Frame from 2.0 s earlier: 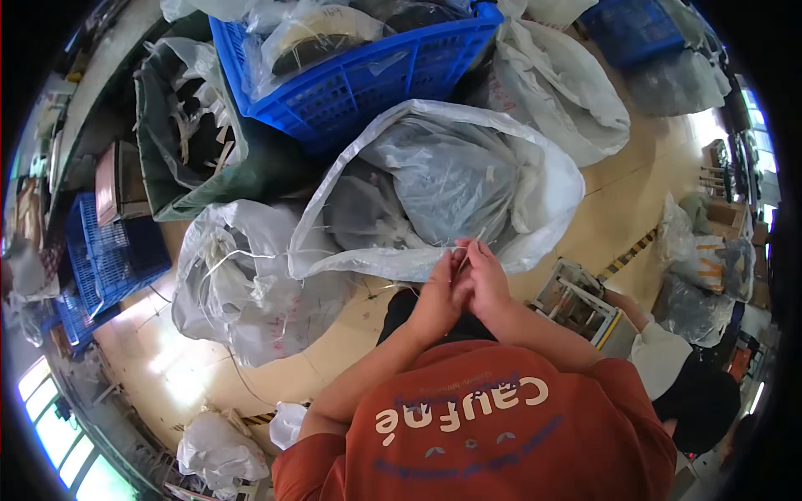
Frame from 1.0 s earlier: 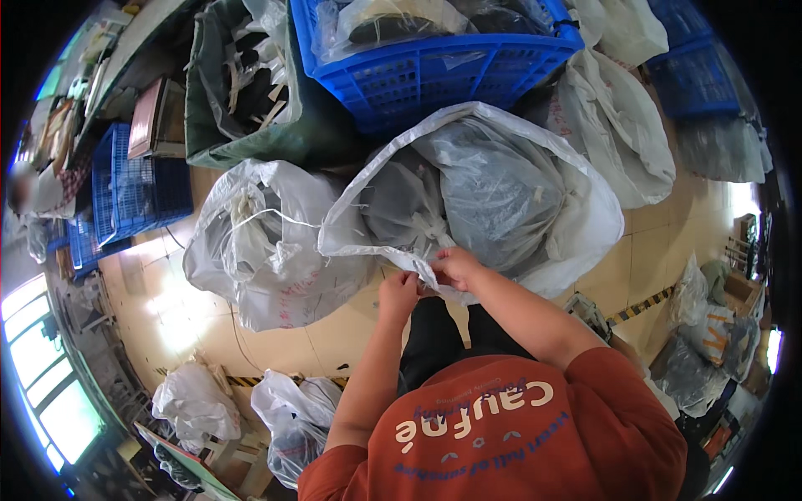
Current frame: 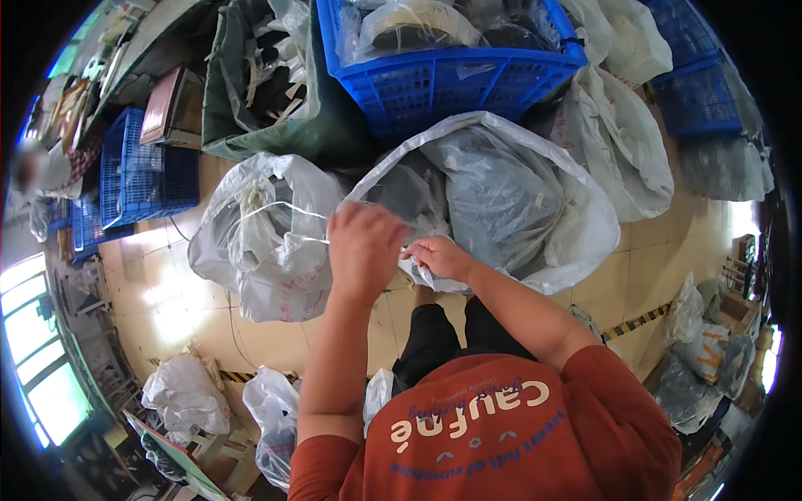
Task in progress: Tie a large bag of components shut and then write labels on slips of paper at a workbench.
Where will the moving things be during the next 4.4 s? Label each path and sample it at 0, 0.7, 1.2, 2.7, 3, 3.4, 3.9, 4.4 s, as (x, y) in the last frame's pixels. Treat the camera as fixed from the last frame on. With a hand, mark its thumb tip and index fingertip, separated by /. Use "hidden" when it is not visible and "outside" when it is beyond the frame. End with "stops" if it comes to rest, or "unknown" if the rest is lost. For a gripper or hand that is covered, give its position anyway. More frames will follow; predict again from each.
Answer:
large white woven sack of grey bagged components: (479, 203) (473, 205) (475, 204) (484, 204) (484, 204) (472, 221) (477, 217) (491, 215)
long white plastic tying string: (313, 228) (359, 235) (367, 242) (388, 318) (353, 269) (400, 238) (399, 234) (424, 218)
left hand: (399, 232)/(395, 228) (404, 261)/(407, 247) (410, 257)/(411, 255) (31, 264)/(32, 253) (177, 185)/(172, 172) (396, 261)/(406, 259) (407, 256)/(414, 255) (412, 244)/(421, 244)
right hand: (407, 254)/(403, 264) (417, 263)/(416, 258) (421, 250)/(422, 248) (467, 207)/(471, 203) (438, 137)/(438, 126) (433, 214)/(430, 212) (439, 206)/(430, 200) (555, 175)/(555, 162)

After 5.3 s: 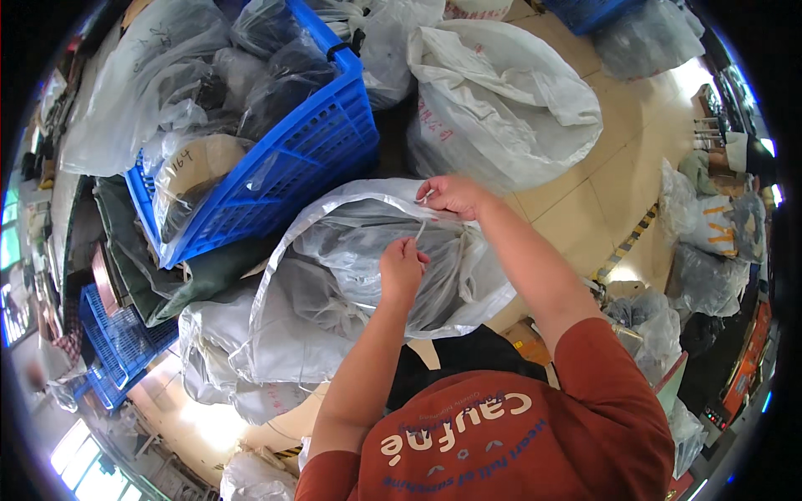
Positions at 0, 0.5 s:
large white woven sack of grey bagged components: (376, 273) (392, 263)
long white plastic tying string: (421, 228) (610, 86)
left hand: (412, 241)/(417, 242) (385, 241)/(365, 217)
right hand: (422, 209)/(417, 203) (677, 65)/(674, 62)

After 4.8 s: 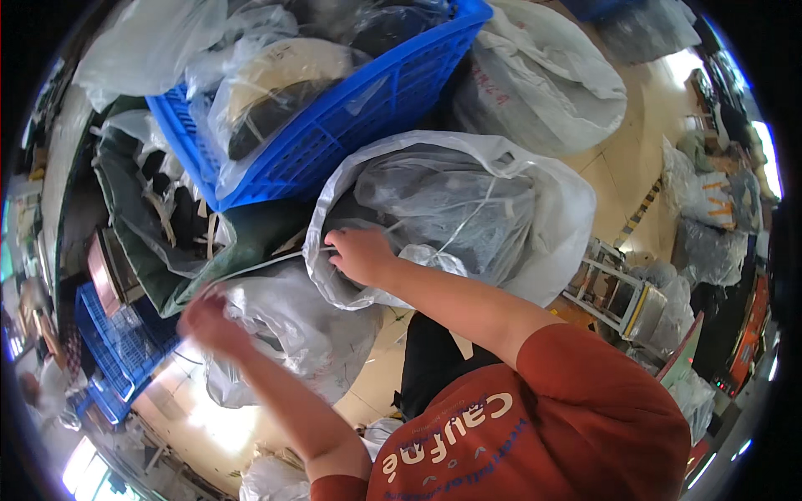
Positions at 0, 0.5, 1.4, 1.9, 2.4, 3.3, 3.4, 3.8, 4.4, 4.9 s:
large white woven sack of grey bagged components: (451, 219) (693, 327) (453, 221) (460, 227) (443, 223) stops
long white plastic tying string: (269, 263) (511, 252) (525, 239) (484, 278) (483, 275) (533, 273) (551, 270) (576, 258) (554, 269) (511, 261)
right hand: (332, 263)/(328, 247) (410, 342)/(411, 348) (545, 261)/(538, 255) (553, 272)/(543, 267) (548, 264)/(543, 261) (545, 262)/(540, 256) (548, 258)/(544, 249) (574, 243)/(570, 236) (574, 245)/(568, 239) (569, 244)/(563, 240)

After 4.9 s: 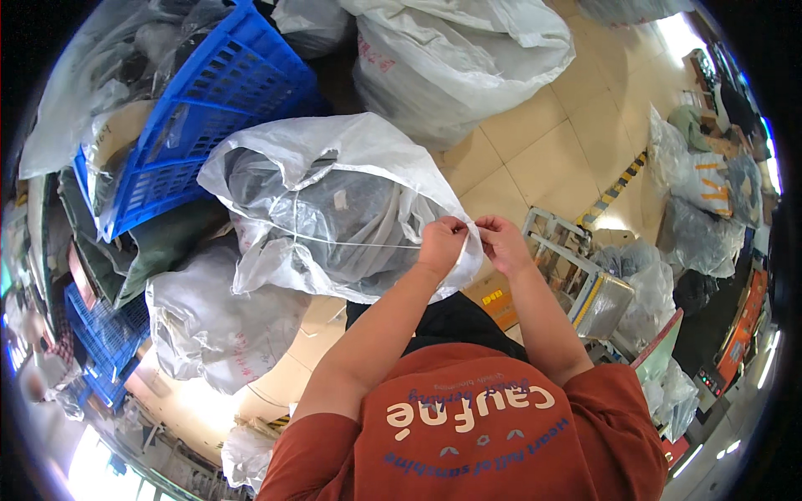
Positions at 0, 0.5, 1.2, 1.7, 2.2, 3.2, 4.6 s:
large white woven sack of grey bagged components: (338, 207) (332, 210) (290, 220) (271, 228) (300, 211) (305, 211) (289, 211)
long white plastic tying string: (401, 247) (391, 226) (294, 272) (246, 239) (292, 220) (299, 221) (262, 251)
left hand: (467, 231)/(464, 230) (457, 231)/(447, 218) (295, 292)/(296, 285) (177, 281)/(175, 280) (299, 238)/(304, 236) (317, 245)/(322, 246) (233, 264)/(236, 265)
right hand: (477, 228)/(472, 222) (490, 222)/(489, 222) (314, 276)/(312, 271) (310, 222)/(312, 223) (290, 204)/(295, 209) (285, 215)/(289, 218) (285, 249)/(285, 244)

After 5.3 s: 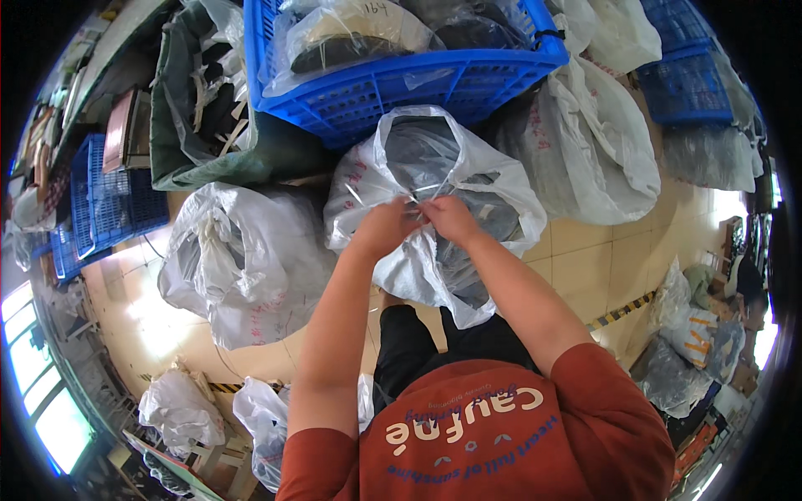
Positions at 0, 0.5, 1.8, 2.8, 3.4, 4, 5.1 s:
large white woven sack of grey bagged components: (435, 210) (436, 211) (452, 217) (444, 215) (444, 214) (443, 214) (458, 229)
long white plastic tying string: (416, 204) (413, 208) (435, 212) (444, 221) (441, 229) (436, 234) (456, 233)
left hand: (408, 209)/(403, 201) (412, 209)/(418, 203) (427, 159)/(439, 159) (428, 229)/(428, 225) (426, 230)/(425, 234) (410, 221)/(408, 218) (388, 241)/(385, 237)
right hand: (418, 212)/(421, 218) (429, 219)/(429, 221) (423, 232)/(424, 236) (439, 230)/(445, 219) (439, 240)/(443, 239) (447, 253)/(452, 248) (538, 263)/(538, 264)

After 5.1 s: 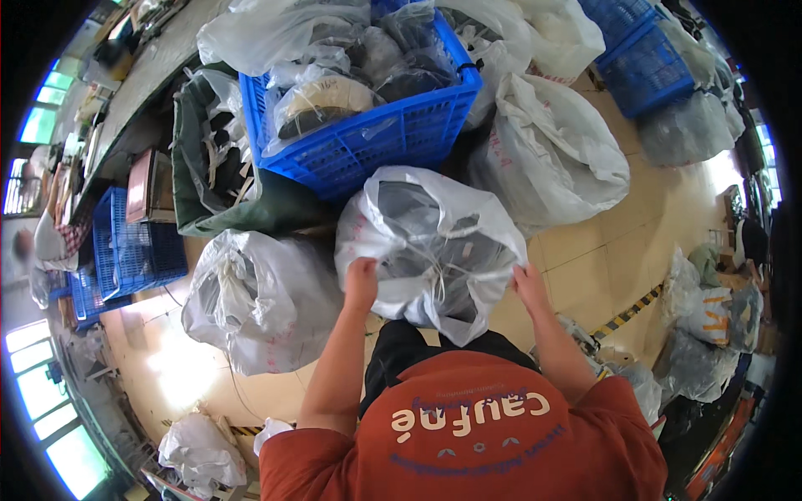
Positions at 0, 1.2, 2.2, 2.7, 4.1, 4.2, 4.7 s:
large white woven sack of grey bagged components: (430, 250) (393, 257) stops
second white plastic tying string: hidden hidden hidden (363, 346) (208, 384) (212, 381) (265, 333)
left hand: (373, 269)/(371, 267) (284, 377)/(284, 378) (377, 353)/(373, 347) (377, 353)/(378, 347) (153, 367)/(160, 361) (158, 367)/(167, 363) (234, 378)/(242, 375)
right hand: (511, 269)/(512, 270) (414, 255)/(416, 240) (408, 358)/(406, 346) (399, 363)/(399, 352) (245, 386)/(249, 386) (254, 374)/(258, 373) (280, 328)/(282, 328)

